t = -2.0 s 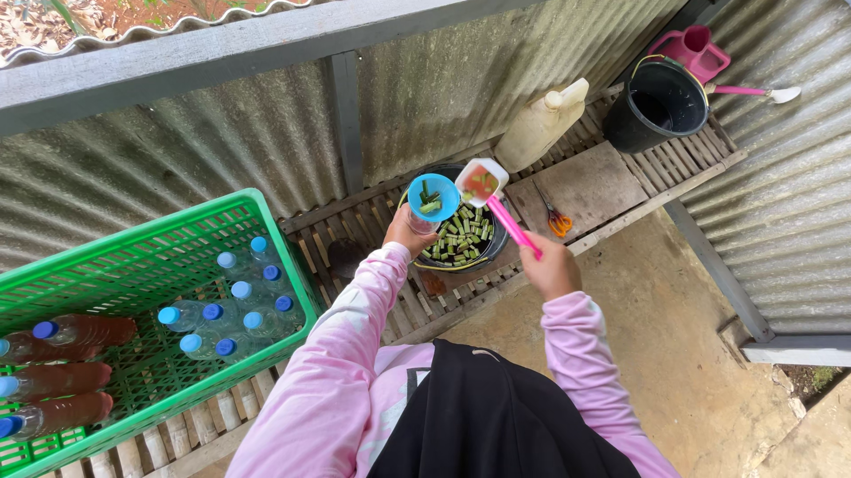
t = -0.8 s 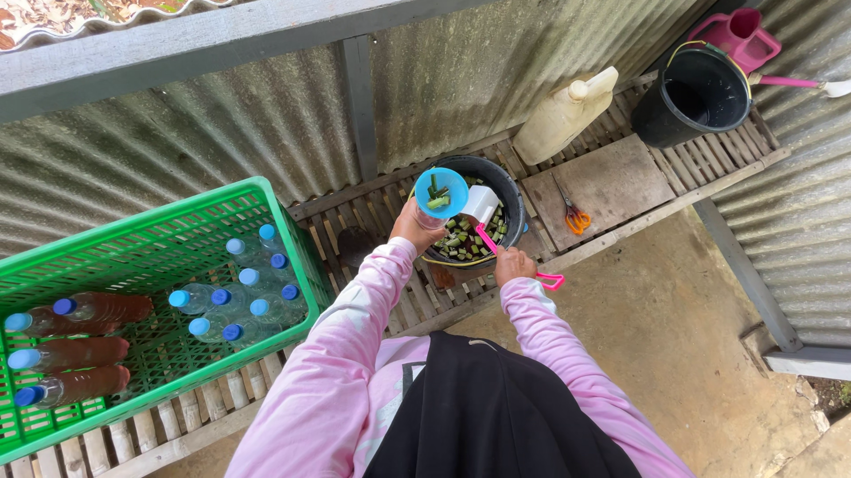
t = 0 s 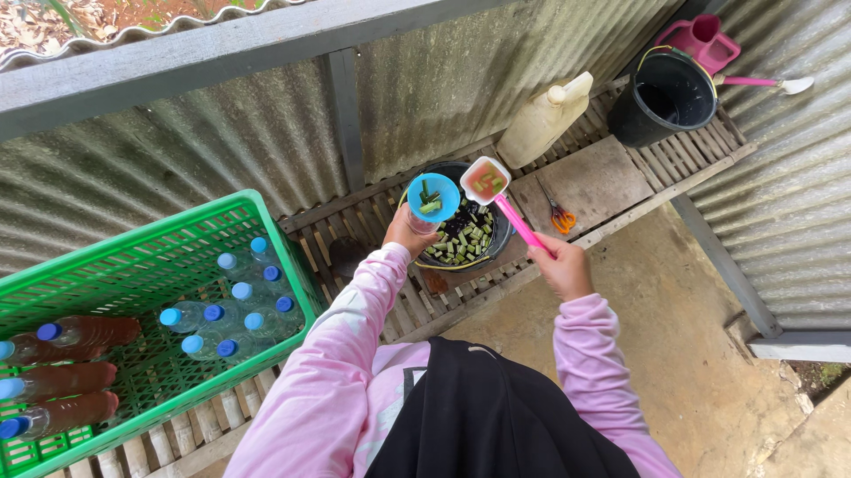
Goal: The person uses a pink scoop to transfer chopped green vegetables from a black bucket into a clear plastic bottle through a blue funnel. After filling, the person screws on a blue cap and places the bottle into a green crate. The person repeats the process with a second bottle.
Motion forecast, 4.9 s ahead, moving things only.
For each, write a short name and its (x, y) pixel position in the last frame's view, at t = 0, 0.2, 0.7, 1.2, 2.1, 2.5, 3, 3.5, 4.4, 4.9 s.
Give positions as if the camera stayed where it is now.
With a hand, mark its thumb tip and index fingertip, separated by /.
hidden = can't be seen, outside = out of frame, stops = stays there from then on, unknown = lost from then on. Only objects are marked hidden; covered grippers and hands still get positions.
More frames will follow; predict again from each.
white scoop with pink handle: (501, 200) (506, 189) (489, 178) (477, 181) (478, 184) stops

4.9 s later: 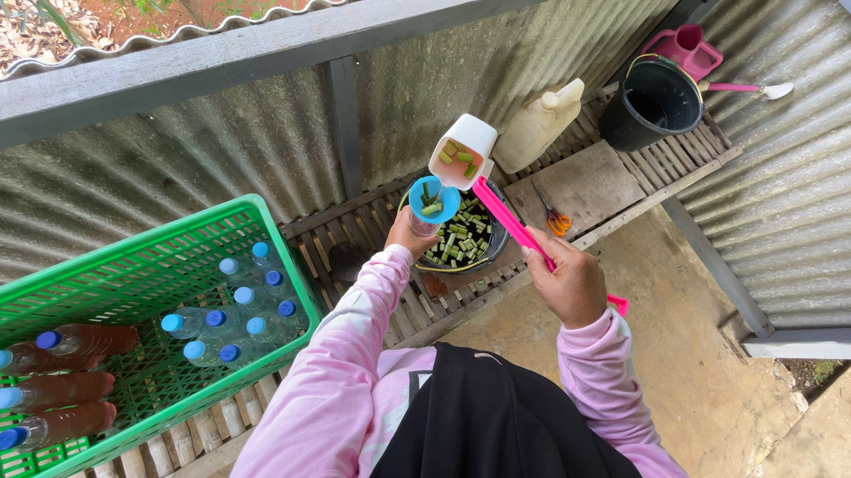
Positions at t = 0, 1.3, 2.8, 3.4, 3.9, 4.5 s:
white scoop with pink handle: (481, 186) (473, 237) (497, 187) (482, 186) (480, 183) (491, 174)
right hand: (527, 248)/(529, 226) (491, 255)/(490, 251) (540, 246)/(541, 224) (525, 246)/(526, 223) (523, 243)/(523, 220) (528, 234)/(529, 213)

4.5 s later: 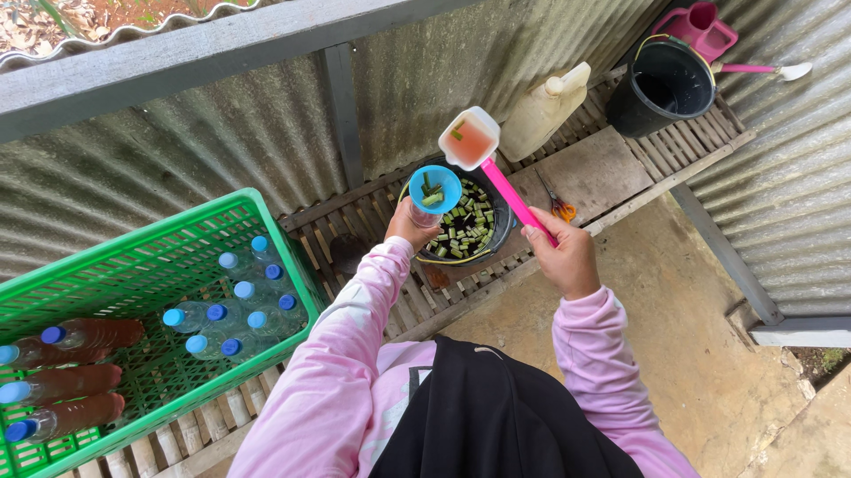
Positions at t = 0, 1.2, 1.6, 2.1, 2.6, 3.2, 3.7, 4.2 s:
white scoop with pink handle: (489, 167) (457, 217) (449, 225) stops
blue funnel: (435, 190) (422, 202) (423, 202) (425, 201) (440, 182) (476, 198) (453, 216) (471, 163)
right hand: (528, 228)/(529, 207) (458, 245)/(462, 238) (447, 247)/(453, 239) (453, 218)/(458, 208) (456, 203)/(455, 196) (485, 182)/(481, 187) (459, 197)/(458, 196) (481, 171)/(482, 161)

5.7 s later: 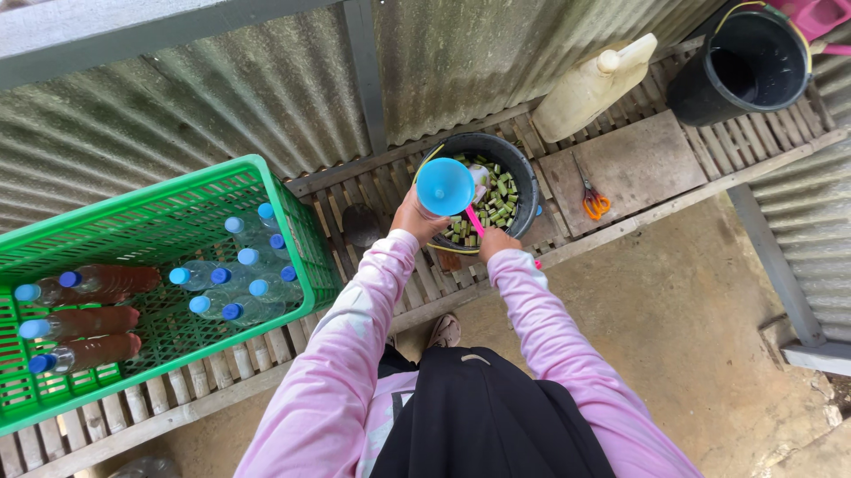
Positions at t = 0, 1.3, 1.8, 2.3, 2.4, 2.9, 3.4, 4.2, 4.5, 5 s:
white scoop with pink handle: (472, 212) (484, 225) (490, 224) (489, 224) (489, 222) (486, 217) (485, 225) (525, 203) (519, 187) (491, 188)
right hand: (482, 236)/(485, 234) (494, 239)/(477, 239) (496, 248)/(484, 252) (499, 263)/(507, 250) (505, 265)/(509, 246) (495, 256)/(500, 231) (492, 261)/(498, 243) (545, 266)/(555, 242) (549, 269)/(559, 241) (523, 273)/(536, 243)

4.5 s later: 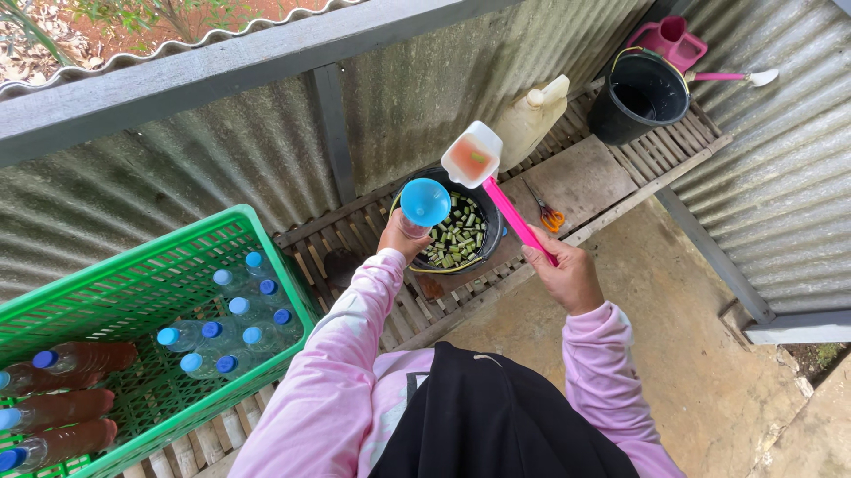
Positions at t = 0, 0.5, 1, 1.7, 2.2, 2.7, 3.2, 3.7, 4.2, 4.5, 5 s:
white scoop with pink handle: (489, 185) (469, 184) (466, 186) (464, 189) (465, 190) (467, 191) (465, 195) (464, 196) (484, 185) (474, 215) (472, 235)
right hand: (527, 249)/(530, 226) (507, 252)/(513, 225) (504, 258)/(509, 230) (502, 260)/(507, 230) (503, 261)/(509, 230) (505, 263)/(510, 233) (505, 265)/(508, 236) (505, 264)/(507, 236) (510, 251)/(511, 233) (497, 247)/(498, 242) (487, 257)/(493, 252)

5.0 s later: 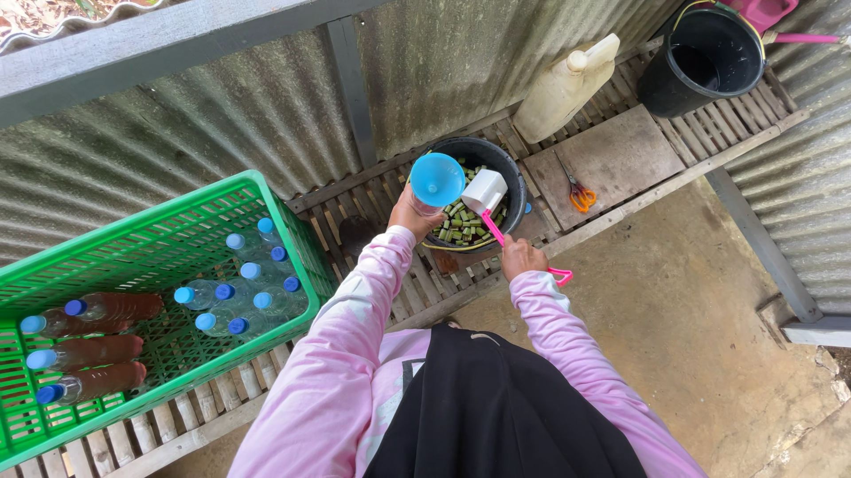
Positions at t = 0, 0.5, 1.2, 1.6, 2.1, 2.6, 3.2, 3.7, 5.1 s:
white scoop with pink handle: (487, 216) (479, 229) (499, 164) (481, 170) (482, 170) (476, 175) (472, 179) (498, 157) (494, 202)
right hand: (500, 242)/(507, 236) (498, 256)/(500, 252) (539, 236)/(540, 213) (522, 241)/(525, 217) (520, 245)/(526, 218) (515, 247)/(521, 222) (515, 251)/(519, 224) (527, 233)/(534, 211) (513, 234)/(514, 229)

